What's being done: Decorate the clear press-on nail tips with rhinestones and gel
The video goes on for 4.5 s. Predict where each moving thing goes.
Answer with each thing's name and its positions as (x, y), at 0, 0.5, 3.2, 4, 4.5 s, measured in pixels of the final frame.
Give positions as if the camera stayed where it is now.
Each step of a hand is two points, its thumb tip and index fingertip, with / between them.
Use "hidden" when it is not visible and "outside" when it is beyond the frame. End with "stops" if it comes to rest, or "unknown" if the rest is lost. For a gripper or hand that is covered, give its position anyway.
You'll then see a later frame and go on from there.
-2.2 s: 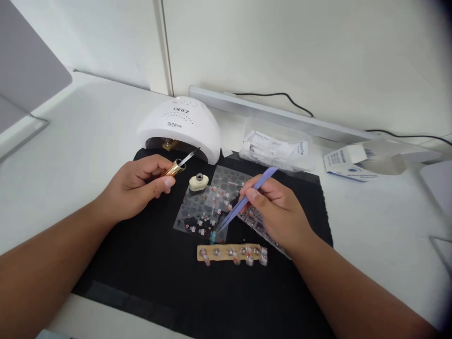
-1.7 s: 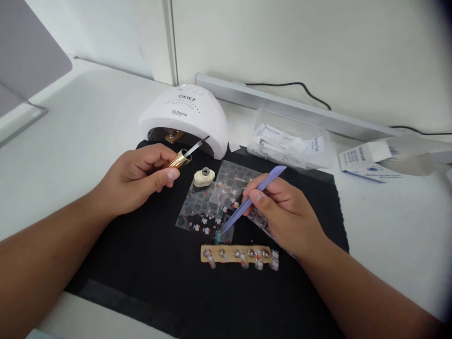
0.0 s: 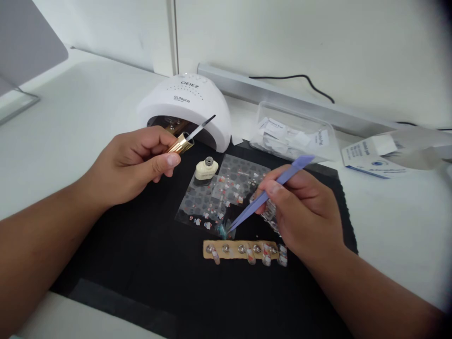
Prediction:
gold-capped gel polish brush: (183, 142) (183, 143) (193, 158) stops
purple tweezers: (269, 193) (262, 195) hidden outside outside
left hand: (182, 158)/(177, 160) (182, 158)/(179, 160) (187, 172)/(186, 171) stops

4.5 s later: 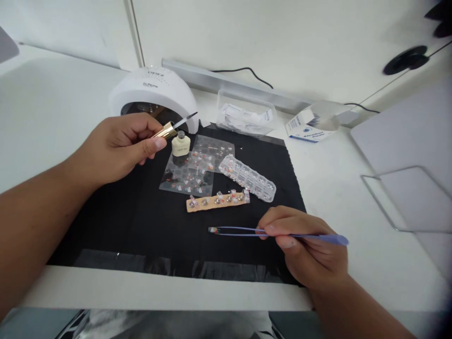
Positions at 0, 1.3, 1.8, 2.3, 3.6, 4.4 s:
purple tweezers: (281, 235) (289, 220) (287, 217) hidden (276, 212) (275, 212)
decorated clear press-on nail tip: (213, 230) (205, 203) (206, 199) hidden (202, 199) (205, 200)
right hand: (278, 236)/(266, 233) (263, 209)/(253, 209) (260, 207)/(247, 204) unknown

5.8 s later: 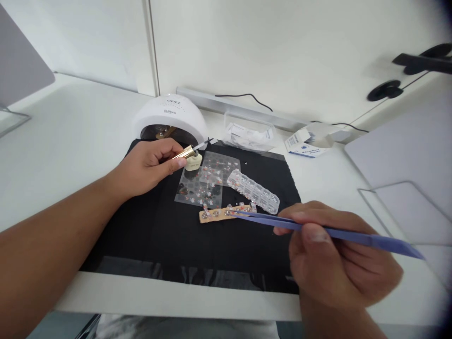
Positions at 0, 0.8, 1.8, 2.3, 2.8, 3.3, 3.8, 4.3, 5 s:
purple tweezers: (321, 231) (247, 170) (232, 179) (238, 174) (240, 183) (257, 201) (251, 198) (249, 198) (254, 197)
decorated clear press-on nail tip: (232, 213) (210, 197) stops
right hand: (299, 220)/(287, 214) (243, 162)/(240, 172) (227, 173)/(224, 186) (234, 171)/(230, 184) (234, 182)/(230, 190) (249, 204)/(242, 208) (243, 201)/(237, 203) (243, 200)/(236, 202) (245, 202)/(240, 205)

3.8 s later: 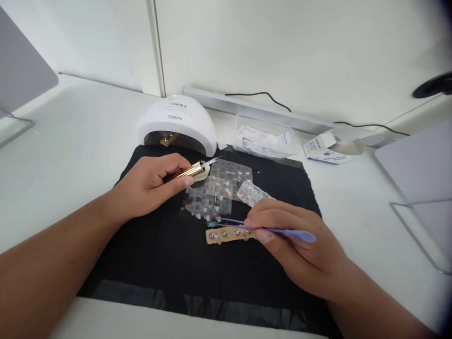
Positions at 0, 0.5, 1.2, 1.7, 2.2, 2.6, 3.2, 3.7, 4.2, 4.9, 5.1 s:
purple tweezers: (268, 229) (267, 230) (273, 229) (268, 221) (267, 223) (271, 220) (263, 246) (261, 246) (266, 241) (345, 253) (314, 263)
decorated clear press-on nail tip: (218, 219) (218, 219) (218, 219) (218, 219) (218, 219) (219, 217) (217, 217) (216, 218) (217, 220) (242, 237) (240, 245)
right hand: (258, 230)/(252, 235) (258, 229)/(251, 234) (261, 233)/(255, 239) (257, 224)/(251, 228) (257, 223)/(250, 228) (264, 218)/(254, 223) (255, 245)/(246, 243) (254, 243)/(242, 242) (260, 237)/(247, 240) (355, 249)/(347, 239) (335, 257)/(330, 256)

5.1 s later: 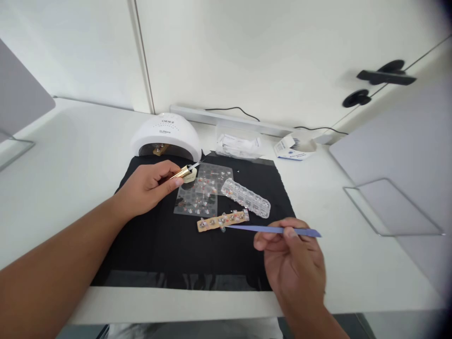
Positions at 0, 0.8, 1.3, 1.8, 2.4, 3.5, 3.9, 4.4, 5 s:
gold-capped gel polish brush: (184, 171) (201, 198) (203, 202) (208, 207) (208, 212) (205, 208) (207, 205) (217, 212) (221, 213)
purple tweezers: (274, 230) (259, 222) (255, 222) (254, 221) (254, 221) (293, 230) (385, 173) (352, 172) (337, 171)
decorated clear press-on nail tip: (223, 227) (221, 221) (219, 221) (216, 220) (216, 219) (213, 221) stops
left hand: (182, 180)/(180, 180) (209, 209)/(202, 208) (209, 218)/(208, 211) (216, 227)/(209, 213) (214, 221)/(207, 219) (211, 222)/(207, 214) (209, 219)/(209, 211) (210, 219)/(212, 217) (214, 219)/(215, 218)
right hand: (286, 223)/(282, 223) (268, 214)/(268, 220) (264, 214)/(265, 220) (264, 213)/(266, 219) (266, 214)/(266, 219) (308, 227)/(303, 227) (393, 174)/(396, 174) (354, 170)/(360, 169) (340, 169)/(345, 168)

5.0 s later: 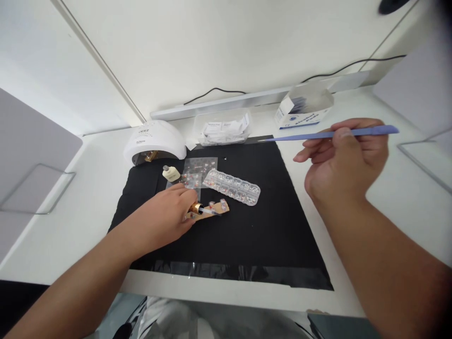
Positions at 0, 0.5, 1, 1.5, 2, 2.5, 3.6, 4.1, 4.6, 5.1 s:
gold-capped gel polish brush: (196, 207) (193, 207) (195, 208) (183, 203) (143, 169) (143, 165) (125, 165) (132, 170) (141, 173) (137, 175)
purple tweezers: (329, 135) (318, 137) (311, 140) (306, 142) (227, 206) (251, 169) (248, 168) (228, 199) (223, 202) (270, 189)
left hand: (190, 213)/(188, 212) (189, 214)/(189, 212) (189, 215)/(188, 214) (185, 216)/(181, 206) (158, 175)/(153, 177) (142, 174)/(144, 170) (128, 166)/(133, 165) (134, 167)/(139, 172) (143, 171)/(149, 177) (138, 175)/(146, 178)
right hand: (335, 131)/(338, 129) (324, 134)/(327, 130) (316, 133)/(319, 134) (313, 135)/(314, 137) (234, 201)/(225, 205) (258, 161)/(255, 163) (253, 171)/(234, 171) (242, 193)/(228, 192) (238, 192)/(225, 197) (311, 154)/(292, 182)

